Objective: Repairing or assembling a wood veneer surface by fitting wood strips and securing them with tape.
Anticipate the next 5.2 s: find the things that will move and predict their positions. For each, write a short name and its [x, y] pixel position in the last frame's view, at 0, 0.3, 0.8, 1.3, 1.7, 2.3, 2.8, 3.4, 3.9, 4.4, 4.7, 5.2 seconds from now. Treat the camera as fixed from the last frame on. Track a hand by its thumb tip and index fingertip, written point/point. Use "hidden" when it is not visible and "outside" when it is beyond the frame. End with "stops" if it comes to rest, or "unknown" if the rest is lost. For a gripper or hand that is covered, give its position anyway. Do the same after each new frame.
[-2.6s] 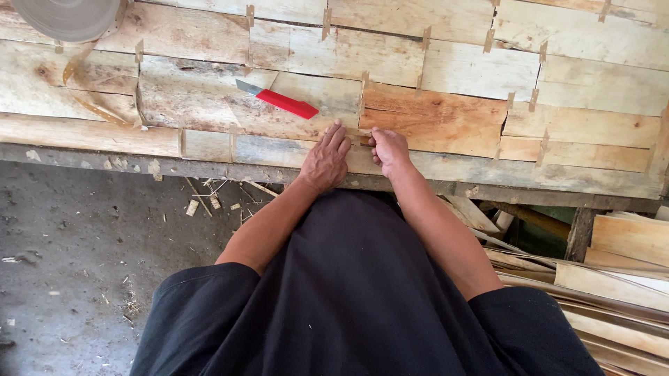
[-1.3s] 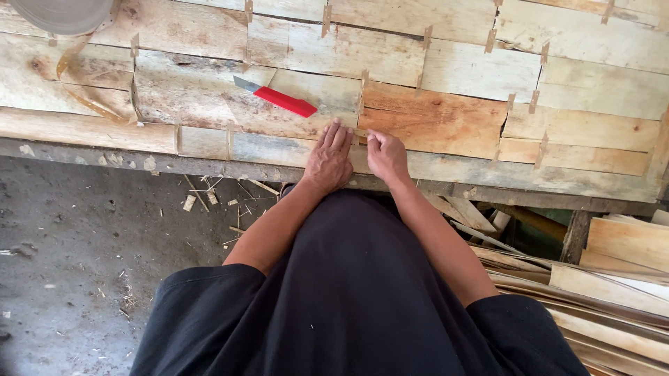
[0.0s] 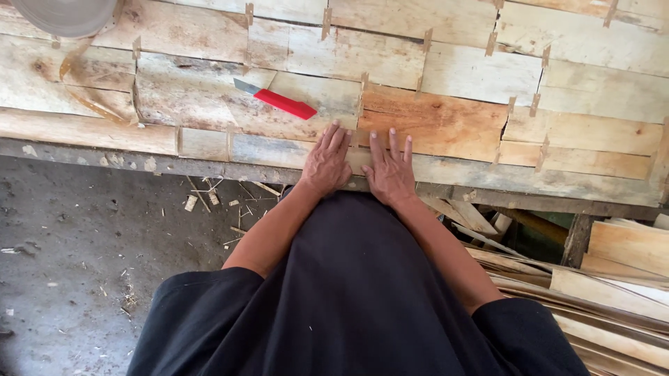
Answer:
small piece of brown tape: [361, 138] [362, 140] [375, 146] [375, 146] [375, 146] [375, 146] [375, 146] [375, 146] [375, 146] [375, 146] hidden hidden
left hand: [347, 166]/[347, 132] [350, 167]/[341, 130] [344, 157]/[343, 138] [352, 155]/[351, 136] [357, 156]/[355, 139] [361, 154]/[360, 136] stops
right hand: [362, 168]/[374, 133] [366, 166]/[376, 133] [385, 107]/[390, 81] [354, 111]/[349, 92] [389, 109]/[385, 124] [379, 117]/[381, 135] [388, 117]/[389, 131] [397, 96]/[397, 116] [385, 84]/[385, 106] [404, 69]/[390, 80] [362, 105]/[353, 94] [349, 104]/[343, 96]

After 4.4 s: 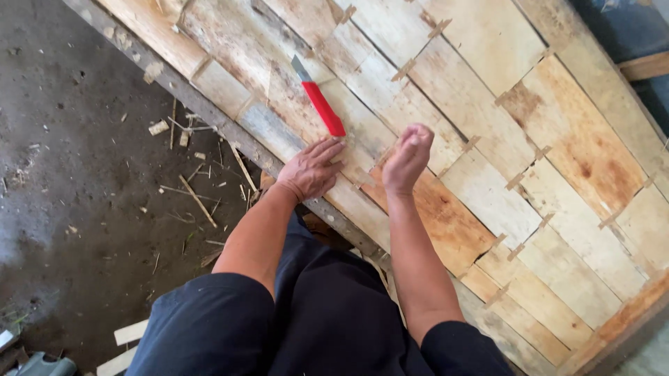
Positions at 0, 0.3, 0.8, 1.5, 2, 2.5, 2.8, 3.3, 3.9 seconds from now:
right hand: [419, 134]/[402, 135] [365, 139]/[364, 123] [355, 130]/[354, 117] [393, 145]/[398, 127] [385, 138]/[396, 118] [369, 152]/[379, 134] [363, 133]/[374, 117] [373, 155]/[383, 136] [377, 158]/[387, 140]

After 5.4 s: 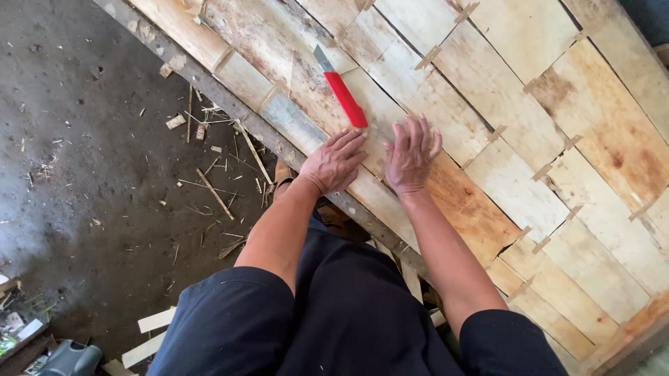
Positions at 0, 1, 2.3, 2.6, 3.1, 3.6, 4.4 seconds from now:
left hand: [355, 171]/[365, 153] [357, 170]/[357, 156] [354, 171]/[354, 159] [349, 170]/[359, 147] [340, 192]/[365, 153] [326, 193]/[369, 165] [337, 199]/[376, 167]
right hand: [385, 140]/[395, 125] [406, 152]/[414, 136] [427, 179]/[445, 165] [447, 253]/[473, 250] [436, 264]/[460, 271] [426, 263]/[452, 271] [426, 262]/[452, 271]

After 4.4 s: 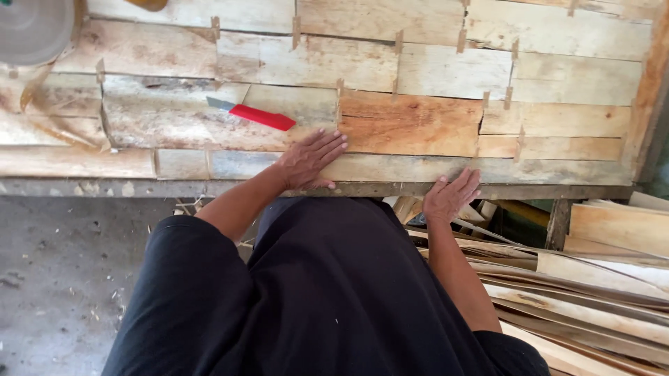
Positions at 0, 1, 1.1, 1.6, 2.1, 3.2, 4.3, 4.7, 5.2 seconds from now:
left hand: [335, 190]/[345, 143] [332, 190]/[337, 143] [334, 192]/[342, 144] [325, 185]/[327, 140] [338, 185]/[338, 145] [350, 138]/[335, 96] [328, 98]/[292, 55] [326, 100]/[285, 66] [326, 148]/[297, 108]

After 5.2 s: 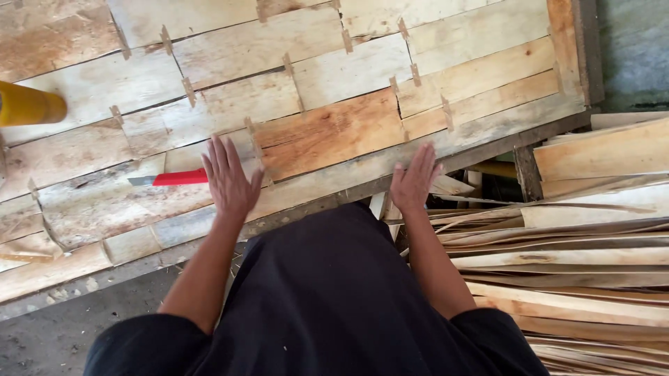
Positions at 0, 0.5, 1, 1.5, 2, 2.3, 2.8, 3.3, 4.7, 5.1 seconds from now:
left hand: [264, 167]/[225, 137] [269, 205]/[223, 189] [270, 201]/[227, 188] [272, 206]/[227, 196] [275, 206]/[230, 196] [275, 207]/[230, 197] [273, 207]/[227, 198] [274, 207]/[229, 199] [276, 201]/[233, 191] [280, 202]/[236, 189]
right hand: [400, 161]/[428, 143] [392, 156]/[419, 131] [435, 133]/[467, 113] [429, 121]/[462, 98] [430, 117]/[455, 93] [430, 123]/[451, 100] [425, 136]/[459, 116] [437, 147]/[472, 128] [397, 98]/[423, 66] [394, 59]/[416, 29]

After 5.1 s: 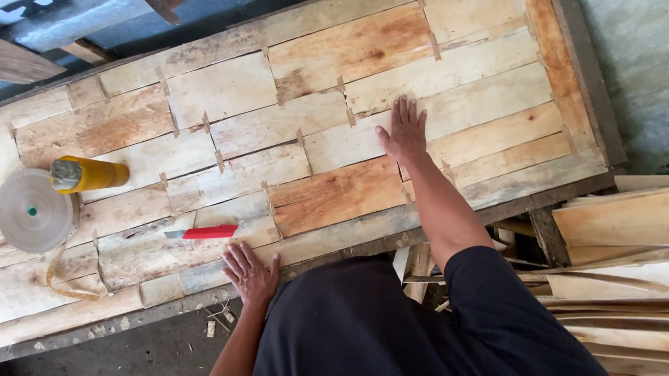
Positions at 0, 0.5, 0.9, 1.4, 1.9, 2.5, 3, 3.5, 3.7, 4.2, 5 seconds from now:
left hand: [277, 255]/[239, 243] [276, 261]/[238, 249] [275, 262]/[237, 250] [276, 263]/[237, 251] [278, 264]/[240, 251] [279, 262]/[240, 249] [282, 262]/[244, 249] [286, 263]/[246, 249] stops
right hand: [378, 126]/[398, 100] [370, 131]/[392, 101] [368, 129]/[393, 100] [365, 131]/[392, 102] [376, 148]/[401, 118] [378, 157]/[403, 128] [377, 138]/[402, 109] [345, 147]/[362, 114] [342, 156]/[360, 122] [341, 149]/[362, 114] [337, 162]/[360, 130]

